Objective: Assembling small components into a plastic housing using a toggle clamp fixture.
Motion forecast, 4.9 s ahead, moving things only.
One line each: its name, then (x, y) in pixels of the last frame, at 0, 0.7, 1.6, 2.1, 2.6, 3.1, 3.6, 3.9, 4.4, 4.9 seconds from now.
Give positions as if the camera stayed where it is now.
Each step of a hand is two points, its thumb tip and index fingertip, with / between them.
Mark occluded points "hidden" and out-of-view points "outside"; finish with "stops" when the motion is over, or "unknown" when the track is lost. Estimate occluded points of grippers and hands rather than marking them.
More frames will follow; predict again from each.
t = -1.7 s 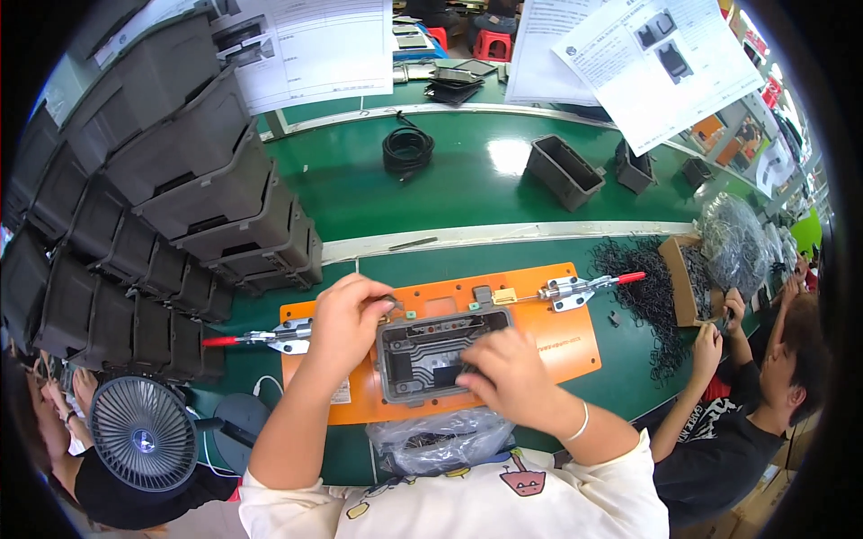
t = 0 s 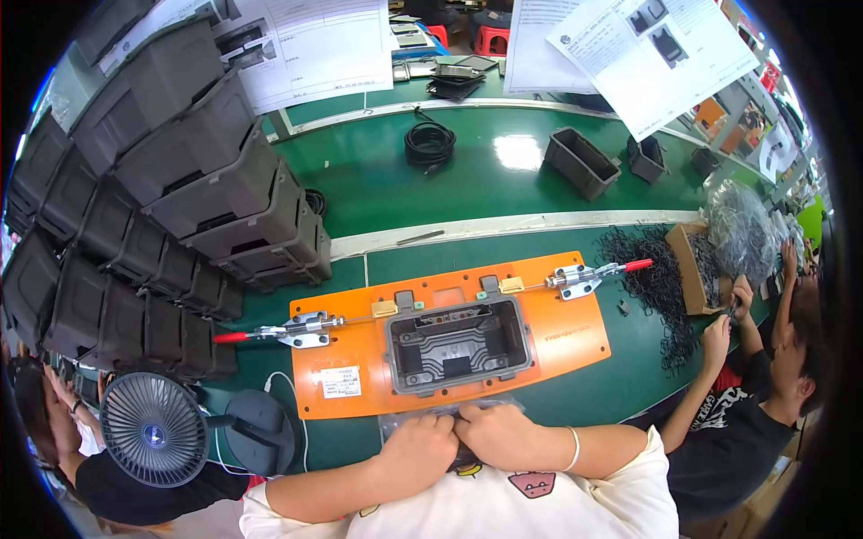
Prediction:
left hand: (440, 452)/(439, 445) (390, 385)/(403, 374) (334, 329)/(328, 309) (203, 319)/(204, 316) (234, 292)/(235, 300) (281, 308)/(252, 300) (488, 308)/(469, 269) (487, 310)/(469, 271) (407, 356)/(375, 349) (447, 404)/(416, 424)
right hand: (472, 439)/(471, 434) (503, 371)/(493, 371) (443, 294)/(448, 274) (412, 310)/(415, 294) (413, 307)/(416, 292) (588, 235)/(605, 226) (655, 204)/(635, 220) (521, 267)/(531, 248) (515, 326)/(530, 309) (523, 310)/(525, 303)

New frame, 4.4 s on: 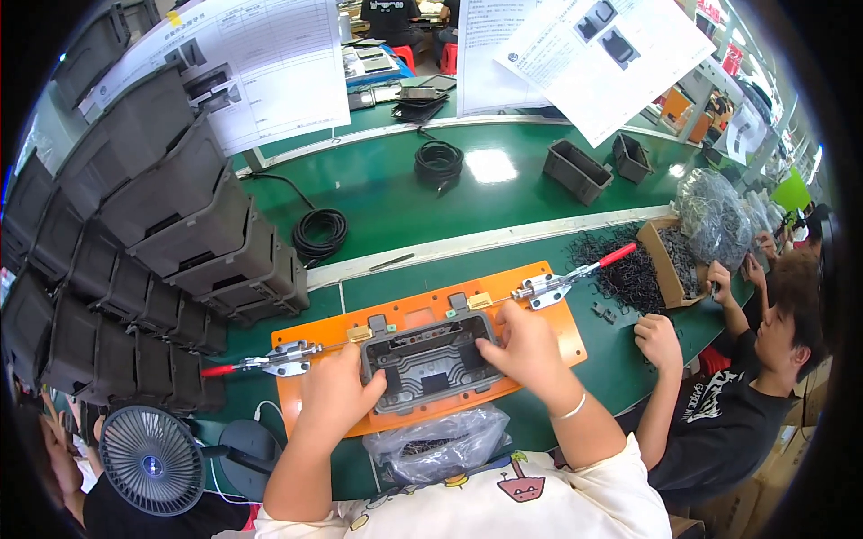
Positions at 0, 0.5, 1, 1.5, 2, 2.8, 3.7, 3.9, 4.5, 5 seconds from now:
dark gray plastic housing: (431, 364) (433, 357) (417, 334) (480, 198) (508, 200) stops
dark gray plastic housing: (27, 323) (27, 323) (27, 323) (27, 323) (37, 364) (433, 361) stops
small gray plastic latch: hidden hidden hidden hidden hidden hidden (606, 310) (551, 352) (455, 377) (435, 411)
small gray plastic latch: hidden hidden hidden hidden hidden hidden hidden (420, 396) (383, 401) (414, 414)
left hand: (386, 377)/(355, 373) (423, 418)/(394, 438) (361, 353)/(340, 354) unknown
right hand: (488, 340)/(501, 322) (492, 323)/(493, 316) (480, 333)/(519, 345) (517, 187)/(526, 200) (542, 237)/(543, 206) (429, 417)/(418, 396) (592, 315)/(604, 311) (539, 360)/(547, 350) (460, 387)/(455, 369) (446, 423)/(439, 405)

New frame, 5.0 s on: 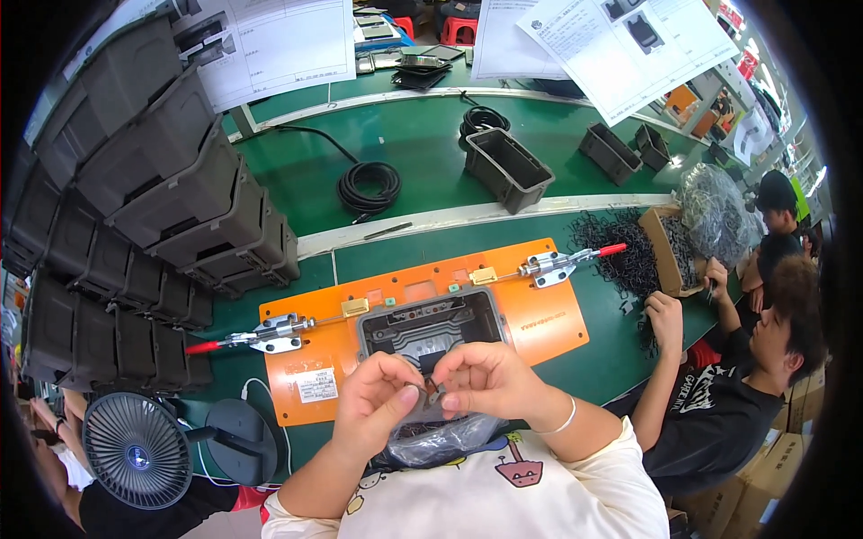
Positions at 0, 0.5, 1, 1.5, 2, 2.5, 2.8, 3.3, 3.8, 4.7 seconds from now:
small gray plastic latch: (437, 392) (470, 267) (462, 274) stops
small gray plastic latch: (415, 396) (396, 355) (397, 351) (390, 346) (366, 293) (371, 294) stops
left hand: (415, 394)/(414, 386) (398, 366)/(394, 348) (398, 361)/(399, 343) (387, 352)/(386, 337) (368, 296)/(362, 293) (371, 300)/(378, 273) (386, 344)/(390, 318) (423, 439)/(424, 431) (340, 346)/(340, 338) (204, 356)/(194, 353)
right hand: (446, 405)/(440, 385) (475, 271)/(466, 254) (464, 273)/(459, 265) (464, 275)/(461, 261) (447, 368)/(451, 360) (451, 321)/(458, 264) (460, 349)/(459, 308) (463, 427)/(460, 421) (492, 279)/(494, 271) (378, 305)/(379, 285)

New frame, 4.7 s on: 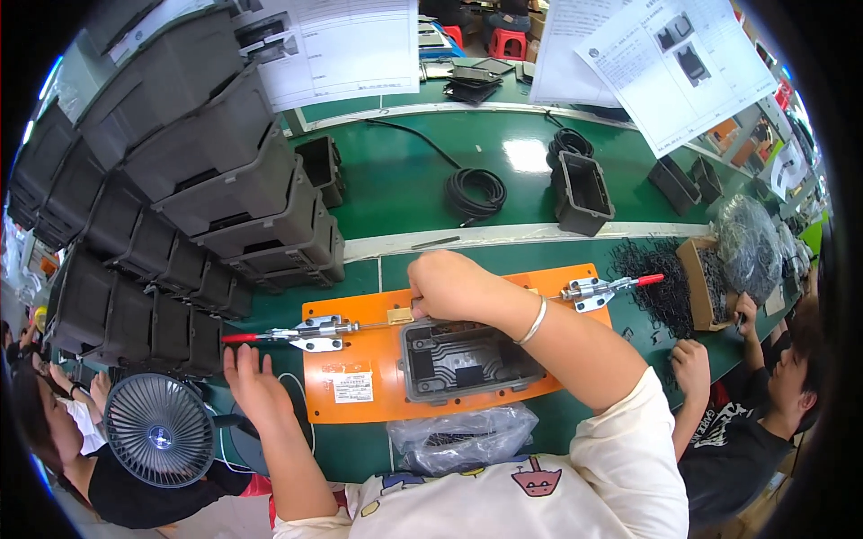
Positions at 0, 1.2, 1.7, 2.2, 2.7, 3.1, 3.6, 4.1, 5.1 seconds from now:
dark gray plastic housing: (468, 356) (468, 356) (468, 356) (468, 351) (478, 355) (473, 350) (471, 336) (445, 325) (463, 168)
dark gray plastic housing: (321, 170) (321, 170) (321, 170) (321, 170) (321, 170) (321, 170) (321, 170) (321, 170) (384, 166)
red-handled toggle clamp: (605, 287) (606, 286) (579, 291) (610, 287) stops
left hand: (241, 345)/(230, 341) (499, 326)/(478, 268) (505, 320)/(491, 273) (416, 355)/(392, 370) (431, 359)/(406, 376) (407, 347)/(397, 365) (406, 331)/(409, 333) (366, 332)/(381, 337) (402, 346)/(394, 346)
right hand: (421, 315)/(424, 294) (676, 255)/(657, 263) (558, 269)/(572, 218) (529, 341)/(545, 320) (542, 339)/(552, 328) (546, 341)/(566, 316) (506, 374)/(498, 362) (518, 308)/(513, 229) (383, 197)/(379, 183)

